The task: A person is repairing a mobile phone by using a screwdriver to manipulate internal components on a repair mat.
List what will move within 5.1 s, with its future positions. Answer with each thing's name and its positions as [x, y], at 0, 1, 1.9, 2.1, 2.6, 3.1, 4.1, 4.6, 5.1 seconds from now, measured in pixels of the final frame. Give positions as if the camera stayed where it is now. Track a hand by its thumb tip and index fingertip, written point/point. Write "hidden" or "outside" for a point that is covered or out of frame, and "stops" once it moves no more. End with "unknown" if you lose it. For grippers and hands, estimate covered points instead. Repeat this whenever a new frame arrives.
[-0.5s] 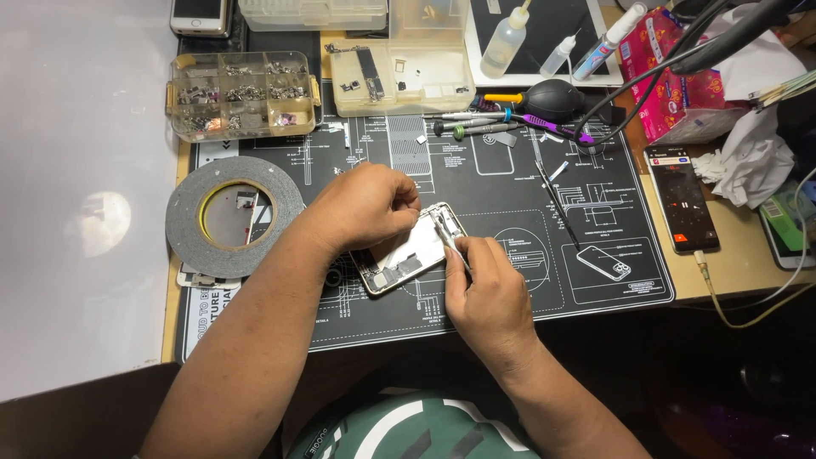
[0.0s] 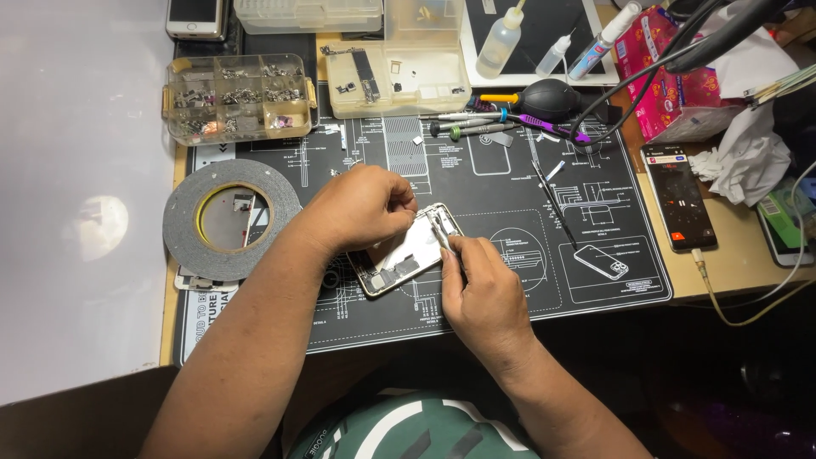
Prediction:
silver screwdriver with red cap: [455, 256] [457, 262] [450, 268] [449, 268] [471, 193] [470, 112] [439, 121] stops
left hand: [405, 216]/[407, 217] [400, 206]/[401, 212] [389, 207]/[394, 206] [384, 156]/[388, 155] [335, 112]/[341, 108] [329, 121]/[332, 119] [334, 140]/[340, 144] stops
right hand: [446, 251]/[448, 244] [447, 256]/[450, 248] [439, 264]/[441, 258] [440, 263]/[441, 257] [463, 194]/[457, 187] [458, 117]/[460, 101] [435, 121]/[426, 116] [436, 122]/[427, 122] [435, 123]/[428, 125]

